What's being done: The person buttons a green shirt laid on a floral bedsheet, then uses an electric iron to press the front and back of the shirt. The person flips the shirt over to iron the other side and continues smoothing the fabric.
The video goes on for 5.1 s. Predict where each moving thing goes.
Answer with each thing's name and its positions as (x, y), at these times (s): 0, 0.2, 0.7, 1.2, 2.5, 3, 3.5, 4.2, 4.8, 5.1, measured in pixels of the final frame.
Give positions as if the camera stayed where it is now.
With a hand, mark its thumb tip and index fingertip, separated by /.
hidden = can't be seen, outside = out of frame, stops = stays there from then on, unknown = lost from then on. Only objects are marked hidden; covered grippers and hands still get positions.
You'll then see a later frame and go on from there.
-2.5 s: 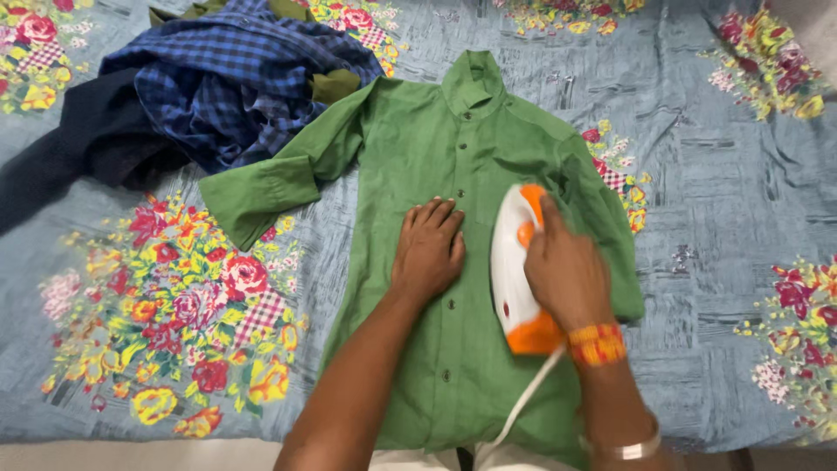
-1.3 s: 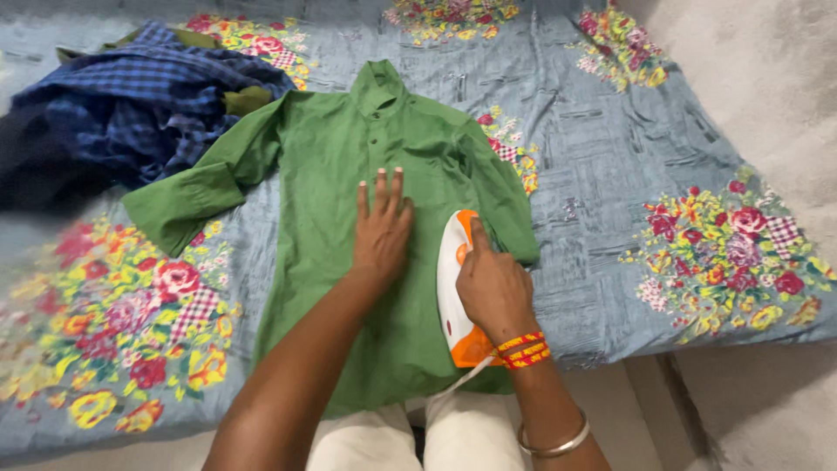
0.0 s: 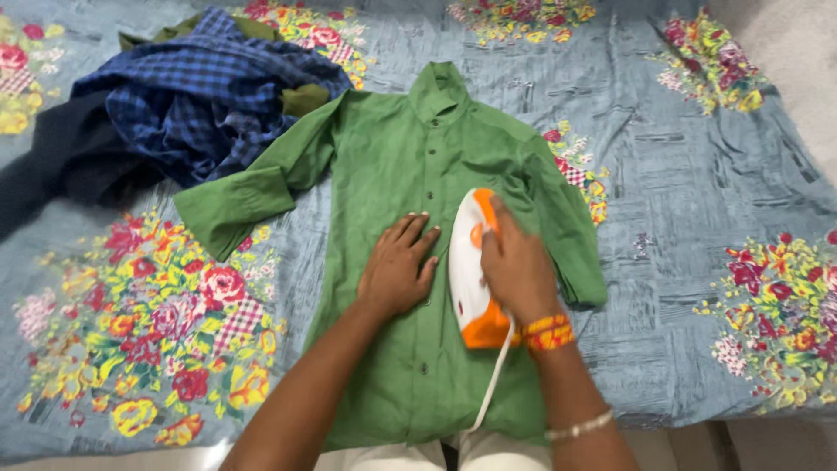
white and orange electric iron: (481, 270) (481, 269) (470, 292) (462, 346) (517, 363) (486, 271) (468, 303) (465, 345) (518, 383) (465, 389)
right hand: (488, 228)/(495, 192) (484, 233)/(487, 197) (476, 256)/(477, 217) (466, 322)/(469, 270) (520, 334)/(533, 283) (492, 235)/(491, 202) (472, 270)/(472, 233) (470, 317)/(465, 272) (523, 349)/(527, 305) (475, 363)/(476, 313)

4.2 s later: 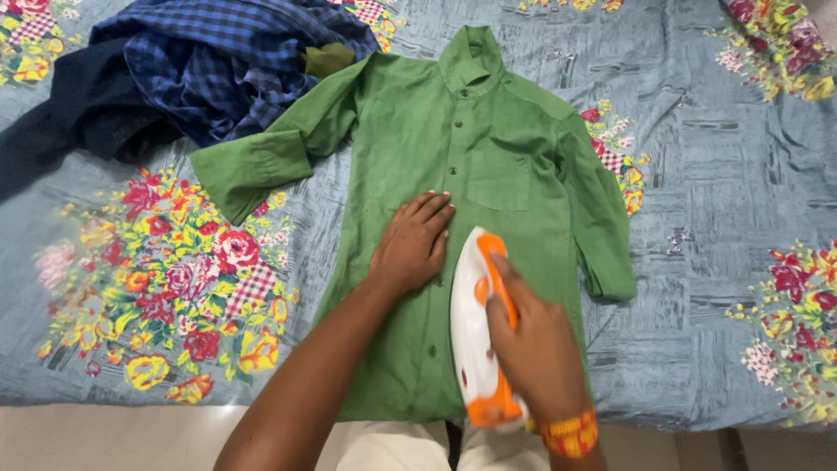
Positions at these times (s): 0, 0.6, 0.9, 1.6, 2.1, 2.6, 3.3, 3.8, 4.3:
white and orange electric iron: (485, 326) (535, 368) (482, 367) (390, 247) (349, 345) (349, 310) (335, 351) (410, 224) (411, 106)
left hand: (443, 235)/(450, 209) (443, 236)/(450, 208) (440, 240)/(448, 212) (342, 288)/(344, 248) (316, 270)/(334, 253) (315, 256)/(326, 239) (306, 252)/(327, 236) (359, 205)/(362, 177) (372, 188)/(375, 147)
right hand: (493, 298)/(490, 250) (545, 336)/(553, 290) (495, 346)/(500, 294) (380, 208)/(387, 173) (344, 314)/(359, 261) (344, 273)/(358, 230) (325, 322)/(343, 271) (408, 215)/(424, 156) (408, 70)/(411, 62)

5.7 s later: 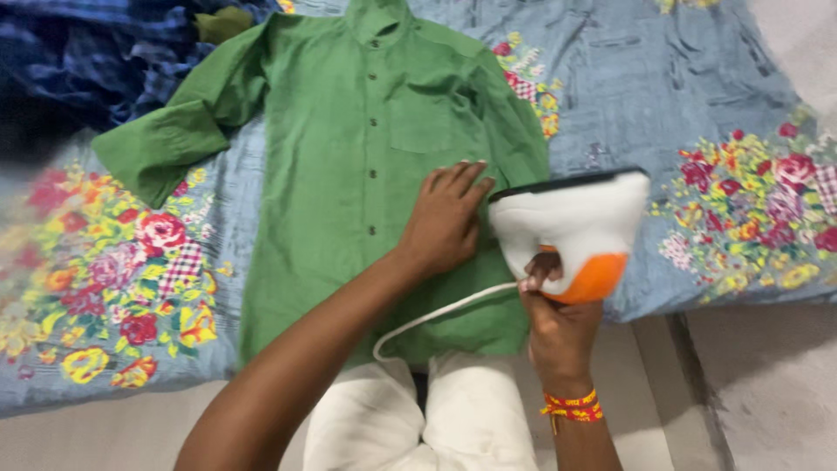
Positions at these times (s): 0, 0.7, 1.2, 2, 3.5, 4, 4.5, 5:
white and orange electric iron: (570, 233) (645, 213) (649, 214) (649, 239) stops
green button-up shirt: (377, 190) (377, 190) (385, 183) (377, 188) (326, 197) (325, 214) (333, 230) (345, 247)
left hand: (468, 223)/(488, 182) (547, 223)/(548, 193) (547, 182)/(544, 172) (470, 159)/(473, 162) (193, 146)/(190, 158) (249, 137)/(208, 122) (288, 228)/(293, 212) (267, 247)/(261, 237)
right hand: (517, 282)/(544, 258) (595, 262)/(628, 245) (593, 265)/(658, 254) (503, 181)/(527, 160) (387, 181)/(391, 151) (346, 238)/(342, 210) (365, 134)/(365, 72) (332, 185)/(323, 183)

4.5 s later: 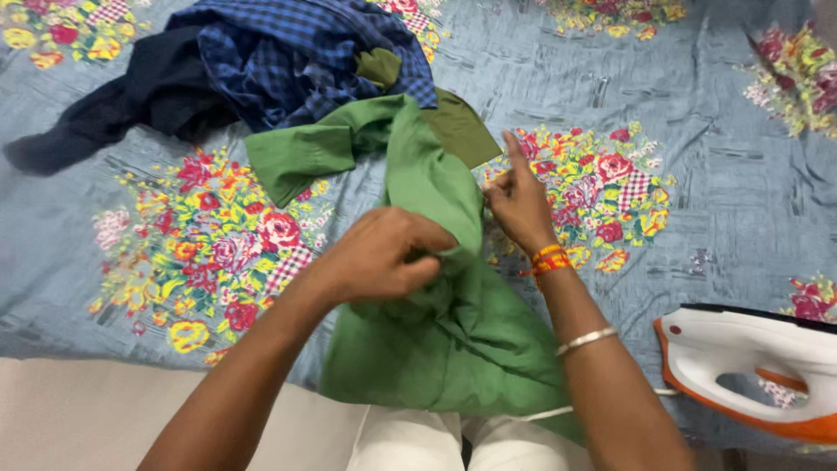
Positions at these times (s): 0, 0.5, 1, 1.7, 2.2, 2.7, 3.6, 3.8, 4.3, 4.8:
green button-up shirt: (438, 268) (435, 286) (431, 274) (562, 208) (582, 156) (463, 239) (483, 242) (489, 223) (488, 165) (502, 156)
left hand: (431, 265)/(432, 250) (417, 280)/(415, 270) (369, 222)/(375, 213) (355, 47)/(377, 28) outside (338, 163)/(310, 119) (438, 154)/(428, 149) (445, 122)/(426, 139) (474, 49)/(452, 11) (486, 272)/(492, 219)
right hand: (488, 186)/(506, 132) (440, 224)/(429, 219) (472, 200)/(470, 182) (777, 209)/(833, 240) (832, 155)/outside (610, 254)/(639, 215) (668, 213)/(652, 224) (616, 183)/(607, 198) (591, 103)/(634, 77) (534, 258)/(544, 231)

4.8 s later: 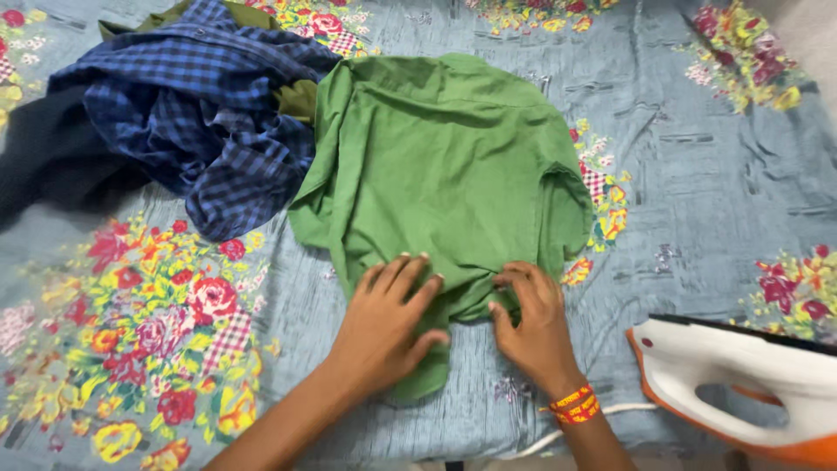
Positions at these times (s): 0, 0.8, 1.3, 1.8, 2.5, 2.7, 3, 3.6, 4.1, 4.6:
green button-up shirt: (445, 196) (432, 191) (444, 193) (444, 260) (450, 255) (453, 257) (444, 258) (445, 253) (438, 265) (449, 262)
left hand: (439, 338)/(437, 278) (353, 287)/(368, 239) (343, 302)/(363, 268) (352, 373)/(335, 322) (322, 329)/(303, 312) (307, 351)/(279, 316) (316, 385)/(297, 341) (333, 237)/(301, 217) (233, 164)/(236, 169) (361, 265)/(354, 228)
right hand: (494, 308)/(500, 278) (559, 301)/(650, 272) (485, 294)/(494, 276) (554, 371)/(580, 330) (592, 352)/(621, 318) (591, 362)/(619, 327) (593, 393)/(592, 348) (384, 319)/(379, 280) (381, 324)/(374, 294) (381, 324)/(376, 292)

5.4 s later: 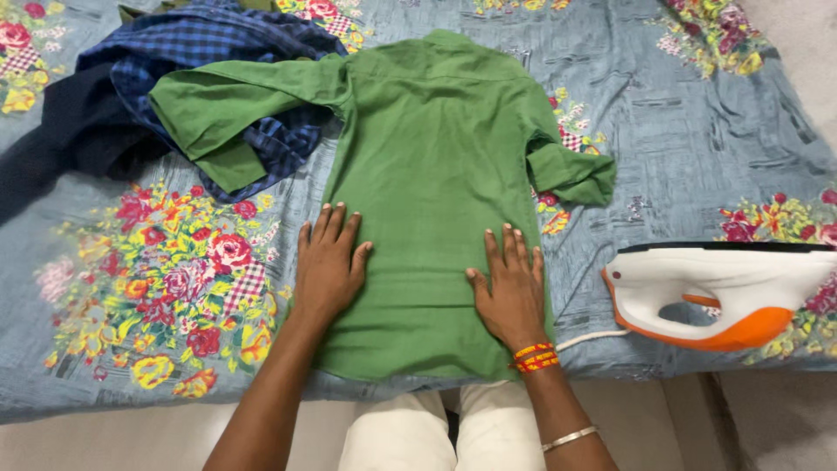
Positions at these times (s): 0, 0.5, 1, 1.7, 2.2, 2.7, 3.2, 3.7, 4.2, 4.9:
white and orange electric iron: (715, 292) (715, 292) (715, 292) (715, 292) (737, 275) (707, 279) (569, 265) (454, 223) (422, 202) (395, 208)
left hand: (368, 244)/(355, 213) (369, 251)/(356, 219) (409, 253)/(394, 213) (528, 316)/(528, 260) (612, 339)/(623, 273) (643, 362)/(663, 296) (430, 231)/(414, 187) (400, 236)/(377, 199) (370, 214)/(365, 191) (346, 225)/(355, 199)
right hand: (471, 272)/(491, 230) (474, 270)/(494, 232) (500, 265)/(521, 224) (549, 285)/(581, 243) (607, 329)/(673, 321) (648, 309)/(694, 301) (553, 255)/(566, 197) (454, 212)/(458, 169) (419, 177)/(431, 145) (393, 180)/(408, 147)

